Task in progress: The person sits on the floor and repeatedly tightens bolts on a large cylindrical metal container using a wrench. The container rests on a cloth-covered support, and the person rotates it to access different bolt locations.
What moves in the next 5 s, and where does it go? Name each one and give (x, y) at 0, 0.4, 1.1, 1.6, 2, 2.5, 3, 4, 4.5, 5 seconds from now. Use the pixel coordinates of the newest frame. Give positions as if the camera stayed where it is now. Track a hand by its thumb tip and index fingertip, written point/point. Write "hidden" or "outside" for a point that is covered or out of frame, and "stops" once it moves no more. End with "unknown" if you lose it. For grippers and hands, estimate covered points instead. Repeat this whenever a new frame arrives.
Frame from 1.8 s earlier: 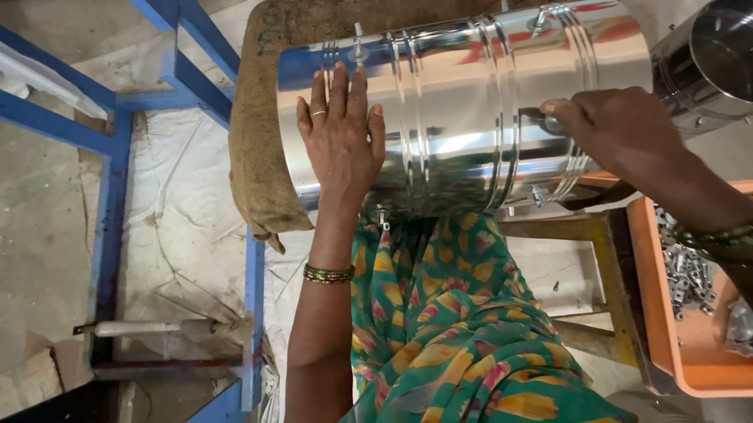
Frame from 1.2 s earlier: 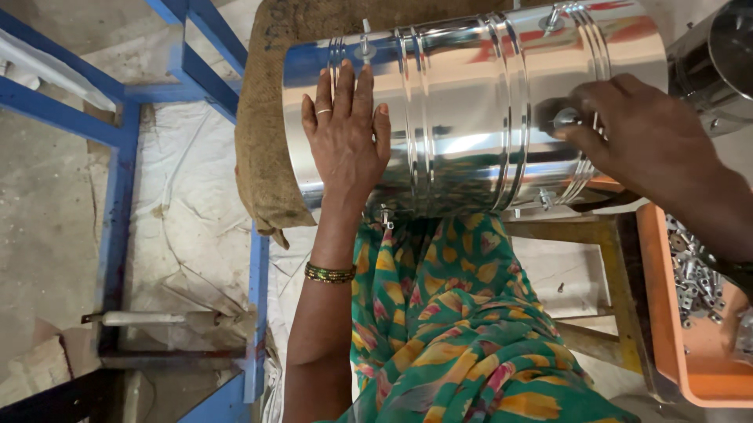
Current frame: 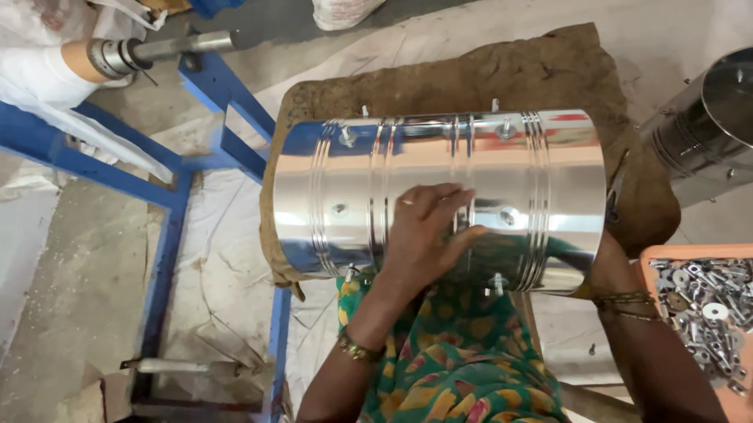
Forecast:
left hand: (479, 233)/(467, 194) (522, 233)/(500, 213) (514, 227)/(506, 217) (501, 226)/(513, 214) (523, 231)/(494, 220) (519, 221)/(495, 224) (521, 208)/(490, 210) (523, 232)/(506, 217) (520, 216)/(496, 234) (516, 225)/(500, 227)
right hand: (552, 198)/(539, 199) (546, 196)/(532, 197) (554, 193)/(540, 194) (554, 194)/(539, 195) (551, 194)/(537, 195) (549, 193)/(533, 195) (542, 192)/(526, 194) (537, 191)/(521, 193) stops

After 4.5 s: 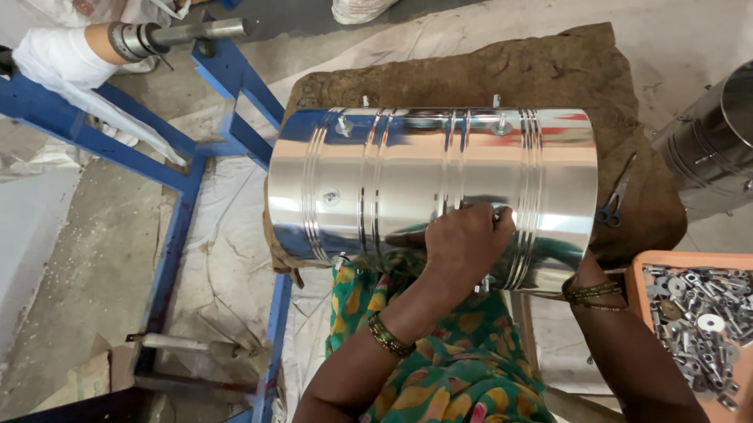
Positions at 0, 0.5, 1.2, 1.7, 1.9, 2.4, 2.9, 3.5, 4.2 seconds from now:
shiny steel cylindrical container with bolts: (434, 194) (434, 199) (429, 197) (428, 195) (426, 192) (424, 240) (433, 169) (421, 167) (420, 160)
left hand: (510, 215)/(486, 231) (505, 223)/(490, 224) (361, 180)/(348, 191) (285, 158)/(273, 163) (271, 182)/(270, 190) (270, 240)/(278, 253) (292, 193)/(281, 181) (344, 156)/(328, 125) (348, 155)/(333, 124)
right hand: (535, 193)/(518, 194) (534, 191)/(516, 192) (604, 169)/(583, 168) (590, 178)/(580, 176) (600, 194)/(586, 201) (609, 218)/(589, 234) (603, 148)/(592, 153) (571, 139)/(578, 127) (515, 182)/(510, 165)

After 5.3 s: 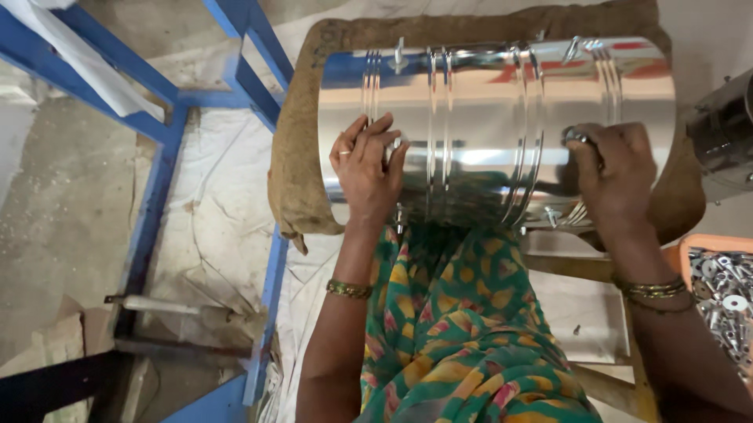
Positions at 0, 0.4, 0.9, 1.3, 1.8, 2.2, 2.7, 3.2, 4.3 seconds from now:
shiny steel cylindrical container with bolts: (494, 135) (496, 142) (500, 184) (492, 186) (503, 129) (496, 121) (490, 116) (490, 117) (495, 109)
small metal wrench: (581, 139) (577, 180) hidden hidden hidden hidden (589, 127) hidden hidden
left hand: (408, 145)/(397, 134) (357, 108)/(329, 95) (338, 193)/(305, 171) (301, 190)/(313, 194) (351, 149)/(314, 130) (415, 126)/(396, 85) (408, 104)/(398, 66) (411, 103)/(399, 65) (416, 95)/(404, 56)
right hand: (579, 145)/(582, 132) (571, 191)/(575, 171) (683, 176)/(685, 165) (698, 173)/(684, 173) (681, 137)/(672, 131) (675, 122)/(675, 110) (585, 144)/(598, 120) (599, 113)/(620, 136) (603, 120)/(618, 121)

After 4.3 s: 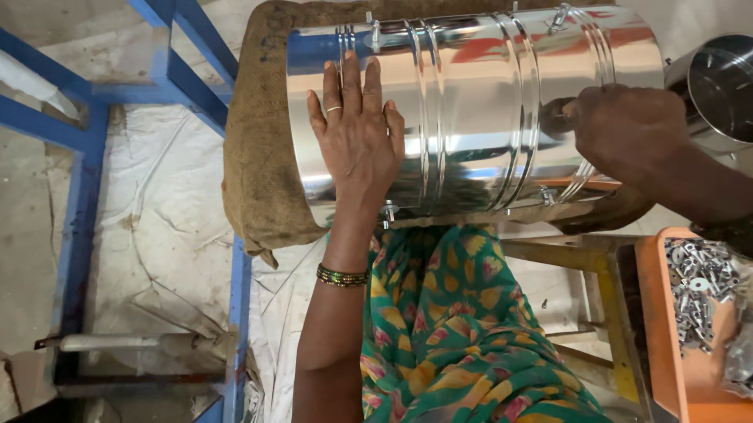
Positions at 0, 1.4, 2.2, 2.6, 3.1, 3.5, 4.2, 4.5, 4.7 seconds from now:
shiny steel cylindrical container with bolts: (473, 115) (503, 169) (489, 118) (484, 120) (480, 118) stops
left hand: (387, 105)/(370, 61) (322, 173)/(295, 162) (358, 131)/(298, 104) (422, 63)/(400, 34) (422, 65)/(388, 34) (425, 68)/(391, 35) stops
right hand: (582, 121)/(597, 121) (662, 141)/(646, 148) (661, 111)/(641, 119) (649, 137)/(653, 130) (572, 154)/(595, 156) (577, 147)/(587, 177) (570, 150)/(596, 162) (581, 159)/(598, 164) (581, 153)/(598, 157)

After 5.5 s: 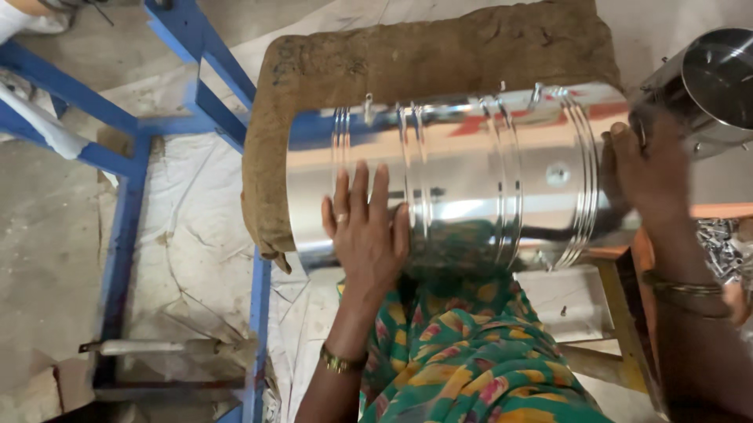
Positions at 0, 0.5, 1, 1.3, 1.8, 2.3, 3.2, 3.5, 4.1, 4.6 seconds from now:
shiny steel cylindrical container with bolts: (459, 182) (480, 183) (487, 136) (483, 133) (477, 129) (479, 120) (474, 123) (475, 124) (470, 108) (486, 129)
small metal wrench: hidden hidden hidden hidden (572, 157) (558, 163) (564, 149) (562, 144) hidden hidden
left hand: (401, 206)/(382, 172) (318, 189)/(307, 193) (309, 187)/(321, 197) (382, 173)/(329, 141) (401, 146)/(388, 111) (405, 150)/(391, 116) (406, 143)/(391, 106) (406, 130)/(391, 94) (399, 82)/(384, 55) (409, 157)/(396, 126)
right hand: (624, 128)/(643, 112) (642, 171)/(634, 182) (655, 134)/(639, 150) (653, 120)/(637, 128) (578, 156)/(590, 161) (557, 158)/(580, 189) (591, 162)/(591, 147) (599, 143)/(596, 128) (563, 77)/(585, 98) (572, 147)/(578, 167)

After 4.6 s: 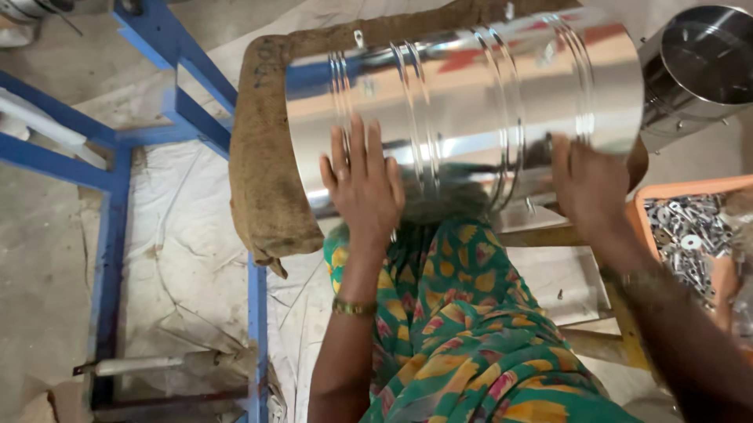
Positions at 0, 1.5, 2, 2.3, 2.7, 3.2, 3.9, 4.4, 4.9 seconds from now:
shiny steel cylindrical container with bolts: (465, 123) (458, 126) (454, 125) (452, 124) (450, 128) (450, 125) (451, 127) (480, 163) (490, 161)
left hand: (389, 158)/(372, 127) (291, 159)/(297, 173) (380, 120)/(350, 86) (367, 117)/(352, 82) (368, 119)/(352, 84) (370, 120)/(355, 84) (371, 140)/(354, 103) (370, 241)/(349, 217) (310, 204)/(324, 219)
right hand: (553, 135)/(560, 155) (623, 110)/(607, 126) (618, 104)/(614, 112) (548, 140)/(557, 113) (536, 130)/(540, 110) (562, 117)/(570, 107) (551, 120)/(572, 124) (649, 120)/(631, 129) (660, 131)/(644, 144)

